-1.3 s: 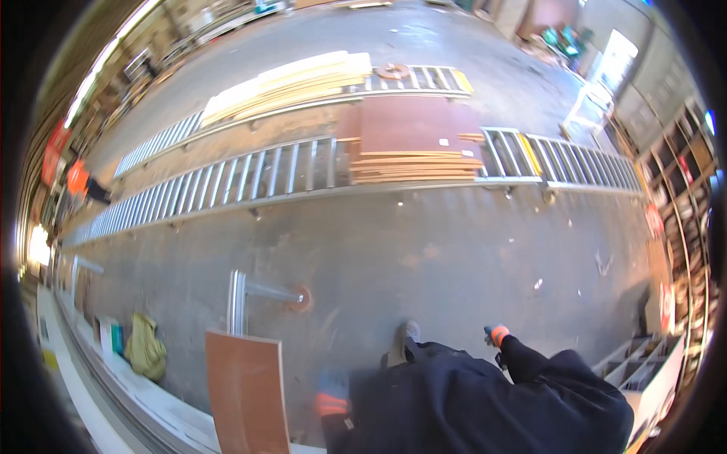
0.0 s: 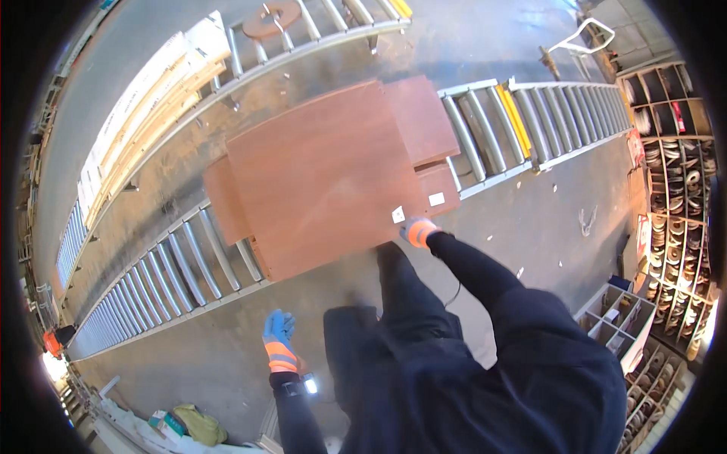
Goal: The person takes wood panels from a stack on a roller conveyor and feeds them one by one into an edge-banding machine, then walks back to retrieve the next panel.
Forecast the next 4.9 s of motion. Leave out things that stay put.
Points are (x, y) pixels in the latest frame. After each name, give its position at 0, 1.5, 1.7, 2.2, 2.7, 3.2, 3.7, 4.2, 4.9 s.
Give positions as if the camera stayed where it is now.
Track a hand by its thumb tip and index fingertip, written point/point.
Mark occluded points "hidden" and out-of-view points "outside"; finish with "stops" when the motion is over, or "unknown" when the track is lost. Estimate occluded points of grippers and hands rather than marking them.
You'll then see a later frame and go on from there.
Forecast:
square brown wood panel: (324, 176) (297, 181) (295, 178) (280, 232) (224, 336) outside outside stops
left hand: (275, 316)/(276, 312) (250, 233)/(247, 243) (240, 225)/(246, 228) (229, 300)/(230, 301) (246, 412)/(241, 409) outside outside/(518, 453) (518, 449)/(516, 444) outside
right hand: (399, 235)/(399, 233) (395, 151)/(391, 162) (397, 152)/(388, 163) (413, 226)/(409, 233) (357, 203)/(355, 211) (294, 420)/(292, 406) outside outside outside

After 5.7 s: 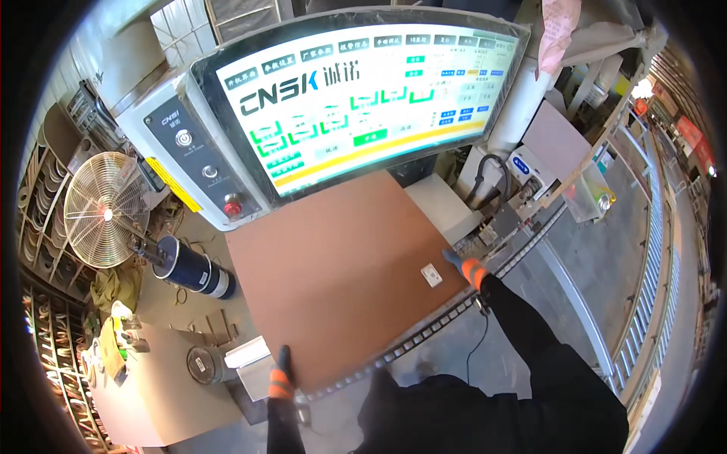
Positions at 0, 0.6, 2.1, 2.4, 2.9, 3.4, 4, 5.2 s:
square brown wood panel: (341, 278) (424, 419) (560, 422) (569, 372) (546, 376) (628, 297) stops
square brown wood panel: hidden hidden (340, 267) (340, 267) (340, 267) (344, 267) (325, 331) (465, 390)
left hand: (277, 352)/(287, 350) (292, 400)/(298, 395) (388, 370)/(385, 344) (388, 358)/(385, 330) (435, 323)/(431, 296) (388, 294)/(401, 296) (318, 417)/(330, 410) (365, 412)/(370, 402)
right hand: (437, 251)/(441, 254) (461, 314)/(474, 300) (447, 440)/(441, 443) (441, 432)/(439, 438) (485, 402)/(488, 405) (477, 417)/(479, 418) (402, 355)/(390, 357) (499, 442)/(492, 443)

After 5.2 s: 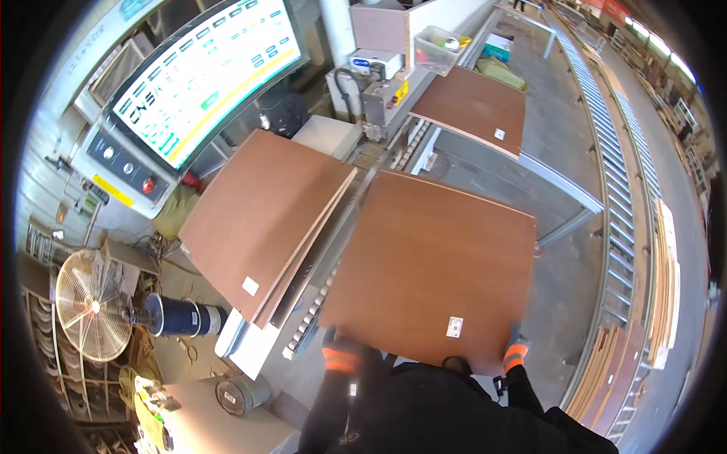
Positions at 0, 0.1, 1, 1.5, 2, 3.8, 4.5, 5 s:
square brown wood panel: (434, 270) (433, 266) (407, 207) (423, 182) (502, 36) stops
square brown wood panel: (267, 221) (267, 221) (267, 221) (267, 221) (267, 221) (262, 266) (323, 264) (433, 257)
left hand: (350, 333)/(353, 323) (331, 320)/(333, 314) (341, 279)/(323, 257) (357, 255)/(337, 231) (332, 192)/(349, 195) (289, 355)/(299, 347) (271, 366)/(282, 356) (331, 319)/(342, 314)
right hand: (515, 319)/(512, 325) (508, 326)/(503, 333) (448, 323)/(450, 329) (460, 301)/(463, 309) (489, 300)/(491, 302) (386, 243)/(395, 237) (432, 254)/(425, 257) (534, 295)/(528, 293)

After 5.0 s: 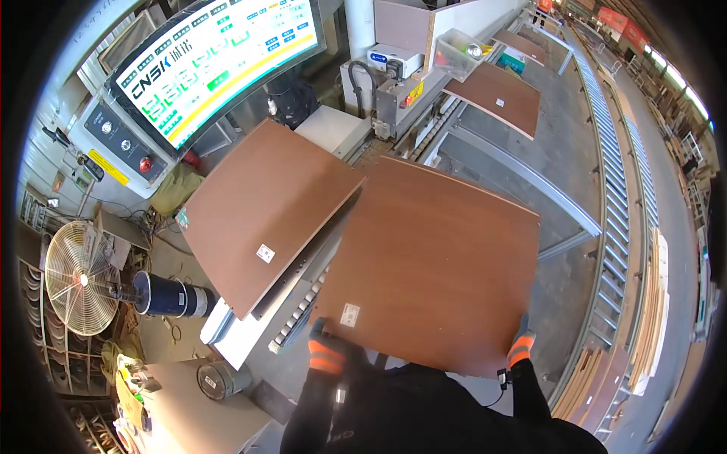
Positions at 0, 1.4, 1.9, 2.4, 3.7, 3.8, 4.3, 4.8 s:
square brown wood panel: (434, 267) (435, 212) (454, 186) stops
square brown wood panel with green sticker: (270, 213) (270, 213) (270, 213) (259, 238) (402, 274) (409, 269) (387, 245) (392, 236)
left hand: (322, 316)/(334, 311) (357, 247)/(332, 227) (331, 211)/(344, 207) (307, 296)/(311, 289) (312, 328)/(318, 322) (319, 319)/(318, 314) (329, 276)/(308, 256) unknown
right hand: (528, 311)/(522, 309) (472, 286)/(472, 291) (495, 308)/(504, 302) (439, 306)/(442, 291) (486, 322)/(486, 318) (491, 330)/(492, 326) (447, 329)/(447, 336) (445, 319)/(446, 326)

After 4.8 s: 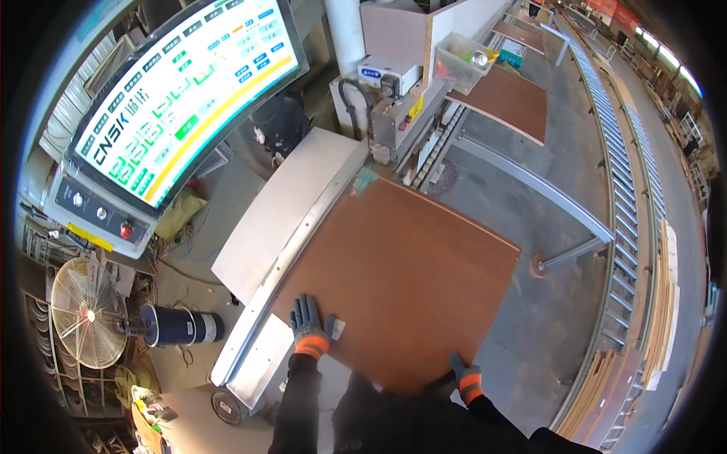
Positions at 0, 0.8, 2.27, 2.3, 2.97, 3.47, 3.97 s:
square brown wood panel with green sticker: (398, 281) (425, 259) hidden hidden hidden hidden hidden
bunch of short narrow brown boards: hidden hidden (607, 381) (607, 381) (607, 381) (585, 370) (586, 376)
right hand: (455, 354)/(456, 359) (474, 318)/(476, 324) (561, 443)/(554, 445) (564, 443)/(557, 445) (567, 449)/(560, 452) outside outside

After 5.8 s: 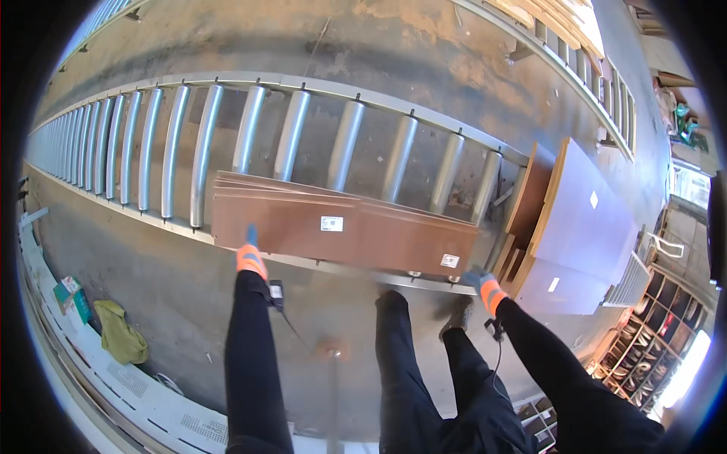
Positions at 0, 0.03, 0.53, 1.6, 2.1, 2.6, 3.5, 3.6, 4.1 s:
bunch of short narrow brown boards: (286, 221) (307, 211) (287, 227) (327, 145) stops
bunch of long wide brown panels: (591, 218) (591, 218) (591, 218) (561, 226) (542, 224) (548, 229) (532, 368) (531, 363) (479, 433)
left hand: (234, 226)/(238, 240) (255, 224)/(261, 236) (288, 252)/(288, 247) (523, 220)/(514, 213) (546, 189)/(530, 191) (554, 208)/(536, 204) outside outside outside
right hand: (462, 266)/(460, 265) (467, 270)/(464, 269) (462, 304)/(463, 300) (574, 303)/(571, 303) (622, 268)/(623, 275) (624, 264)/(616, 264) (625, 331)/(616, 325) (633, 332)/(625, 323) (621, 398)/(612, 391)

